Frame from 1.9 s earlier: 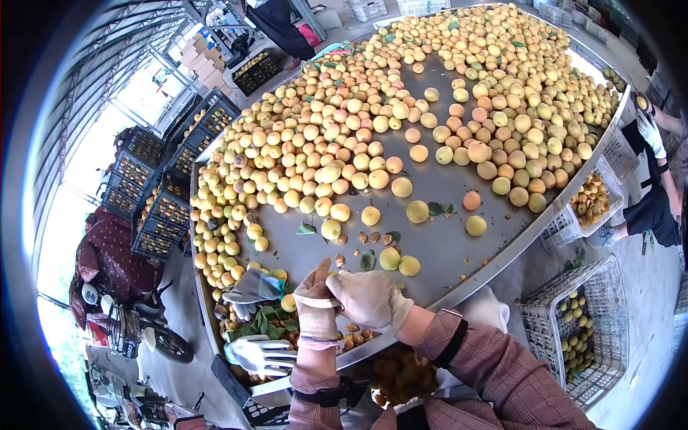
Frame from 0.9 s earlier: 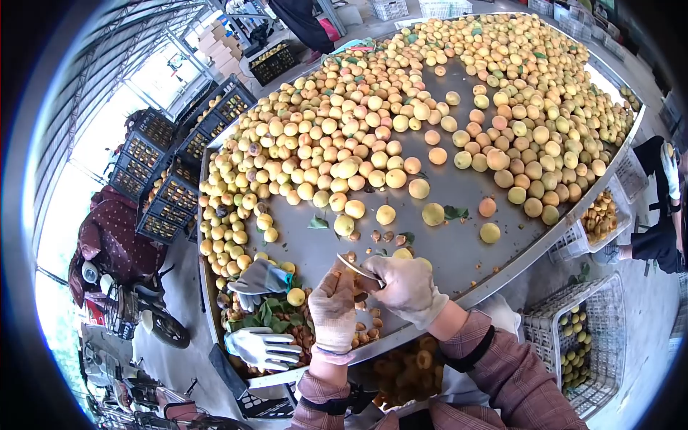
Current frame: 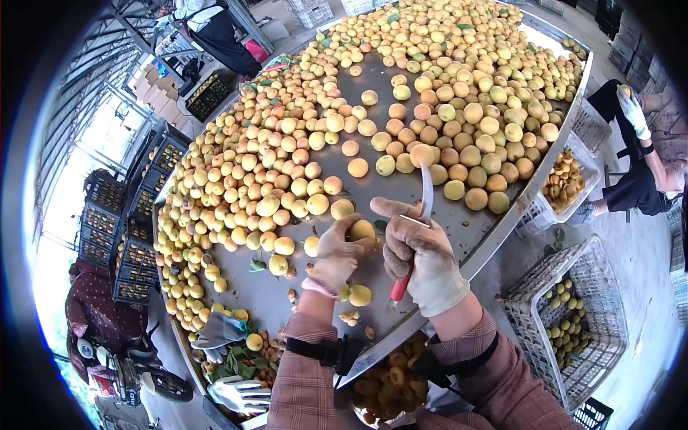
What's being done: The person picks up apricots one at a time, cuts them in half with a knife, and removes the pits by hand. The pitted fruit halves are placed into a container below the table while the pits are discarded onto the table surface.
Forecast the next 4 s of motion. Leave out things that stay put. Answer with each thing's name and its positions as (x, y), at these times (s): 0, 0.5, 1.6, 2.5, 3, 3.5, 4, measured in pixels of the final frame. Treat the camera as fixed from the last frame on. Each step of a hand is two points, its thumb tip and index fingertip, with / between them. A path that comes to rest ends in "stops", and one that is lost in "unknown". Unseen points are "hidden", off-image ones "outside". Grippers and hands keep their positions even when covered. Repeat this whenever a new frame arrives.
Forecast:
red-handled curved knife: (417, 231) (296, 327) (295, 335) (298, 321) (301, 312) (284, 317) (290, 352)
yellow apricot: (361, 231) (248, 315) (253, 336) (246, 343) (214, 334) (257, 347) (229, 345)
left hand: (367, 243)/(356, 218) (240, 328)/(261, 287) (287, 344)/(250, 311) (285, 351)/(249, 315) (249, 341)/(224, 311) (287, 359)/(252, 330) (217, 338)/(236, 320)
right hand: (396, 226)/(378, 210) (290, 341)/(286, 336) (284, 349)/(271, 331) (277, 355)/(268, 339) (288, 343)/(281, 336) (271, 354)/(267, 327) (285, 368)/(284, 370)

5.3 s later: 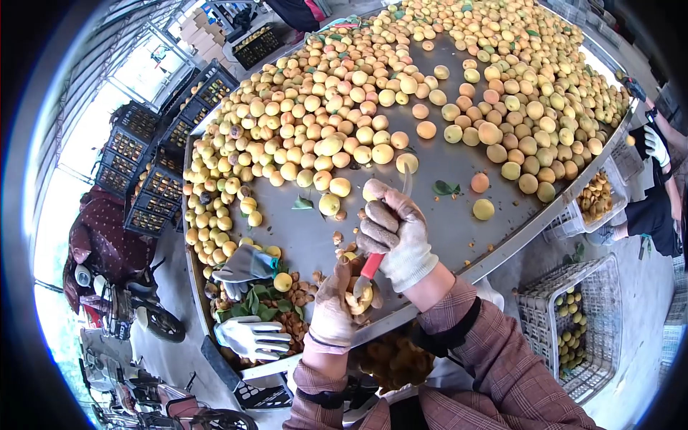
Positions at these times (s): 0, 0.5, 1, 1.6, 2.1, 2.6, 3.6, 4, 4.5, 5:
red-handled curved knife: (387, 234) (330, 260) (338, 259) (448, 221) (436, 195) (350, 264) (355, 276) (349, 282) (348, 289) (368, 245)
yellow apricot: (360, 298) (325, 270) (334, 273) hidden hidden hidden hidden hidden hidden hidden
yellow apricot: (340, 187) (340, 187) (340, 187) (340, 187) (346, 185) (313, 247) (329, 259) (321, 266) (326, 268) (352, 262)
yellow-green apricot: (329, 204) (329, 204) (329, 204) (329, 204) (345, 212) (359, 217) stops
left hand: (340, 259)/(366, 262) (308, 249)/(320, 237) (307, 270)/(320, 255) (333, 265)/(331, 246) (348, 188)/(344, 172) (300, 255)/(310, 222) (348, 277)/(328, 242) (335, 283)/(324, 242) (346, 288)/(324, 242) (365, 283)/(345, 245)
right hand: (392, 191)/(370, 186) (338, 267)/(331, 249) (335, 277)/(339, 247) (455, 175)/(436, 165) (415, 204)/(397, 191) (346, 280)/(344, 278) (342, 287)/(334, 273) (335, 290)/(326, 272) (345, 316)/(336, 314) (345, 275)/(346, 253)

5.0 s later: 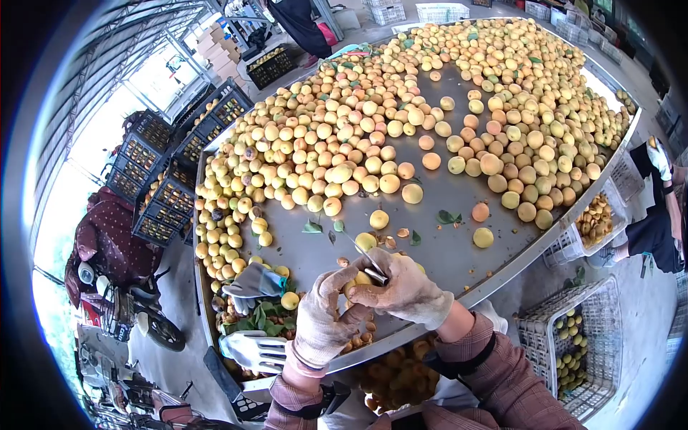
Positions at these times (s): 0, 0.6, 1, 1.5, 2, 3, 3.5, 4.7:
red-handled curved knife: (373, 269) (393, 288) (444, 253) (422, 235) (409, 232) (405, 251) (372, 240) (464, 221)
yellow apricot: (358, 284) (329, 287) (376, 305) (387, 310) (374, 303) (377, 291) (341, 279) hidden
left hand: (369, 303)/(352, 268) (305, 277)/(325, 265) (350, 285)/(376, 283) (372, 284)/(387, 286) (367, 282)/(379, 281) (350, 266)/(373, 261) (325, 271)/(329, 255) (339, 199)/(332, 196)
right hand: (352, 295)/(353, 275) (383, 306)/(363, 288) (420, 241)/(409, 215) (402, 242)/(383, 220) (395, 228)/(380, 207) (414, 212)/(408, 199) (359, 255)/(364, 237) (450, 214)/(428, 208)

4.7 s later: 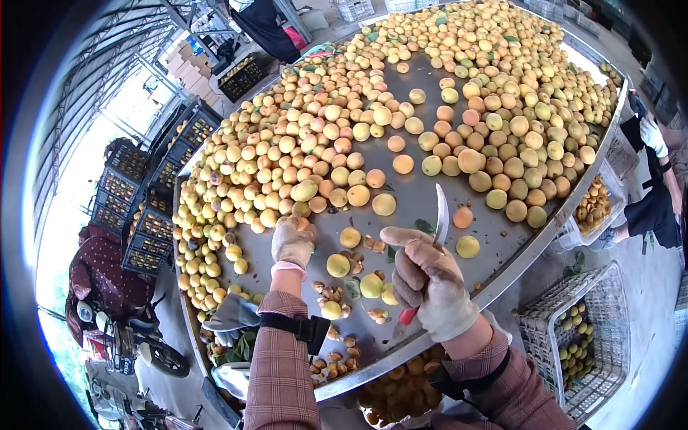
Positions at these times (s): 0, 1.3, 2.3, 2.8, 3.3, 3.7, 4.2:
red-handled curved knife: (434, 247) (317, 323) (319, 335) (317, 340) (334, 315) (320, 311) (336, 331)
orange-yellow apricot: (300, 223) (285, 307) (287, 329) (287, 326) (257, 319) (306, 332) (281, 328)
left hand: (304, 220)/(298, 217) (264, 316)/(281, 287) (296, 348)/(287, 307) (301, 343)/(284, 306) (271, 332)/(254, 298) (326, 340)/(300, 311) (264, 326)/(274, 309)
right hand: (416, 242)/(390, 235) (310, 344)/(309, 341) (304, 347)/(305, 326) (300, 343)/(293, 325) (318, 341)/(311, 335) (299, 339)/(294, 323) (322, 361)/(305, 344)

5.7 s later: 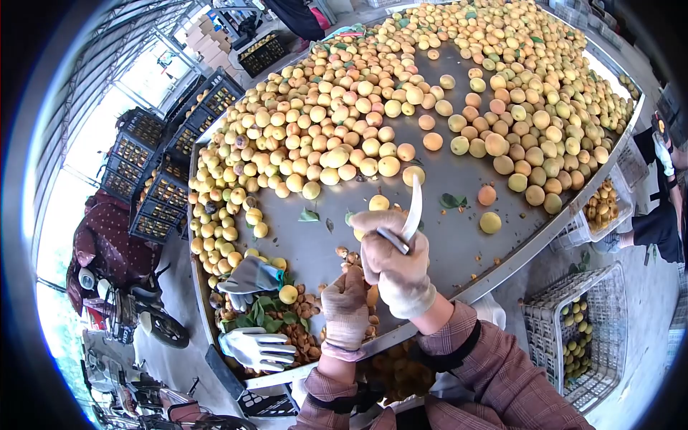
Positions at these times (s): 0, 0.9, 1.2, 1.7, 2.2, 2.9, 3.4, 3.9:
red-handled curved knife: (402, 234) (365, 252) (405, 226) (474, 208) (478, 209) (442, 215) (411, 217) (393, 217)
orange-yellow apricot: hidden (308, 274) (336, 292) hidden hidden hidden hidden hidden
yellow-green apricot: (418, 261) (418, 261) (418, 261) (418, 261) (418, 261) (389, 274) (219, 315) hidden
left hand: (353, 266)/(369, 274) (302, 274)/(298, 257) (332, 293)/(329, 273) (357, 285)/(360, 263) (414, 267)/(401, 255) (386, 292)/(381, 266) (218, 317)/(208, 305) (219, 268)/(210, 259)
right hand: (366, 239)/(356, 220) (353, 263)/(365, 259) (383, 234)/(381, 231) (448, 199)/(441, 194) (450, 194)/(443, 187) (415, 196)/(410, 191) (385, 207)/(384, 204) (367, 214)/(375, 209)

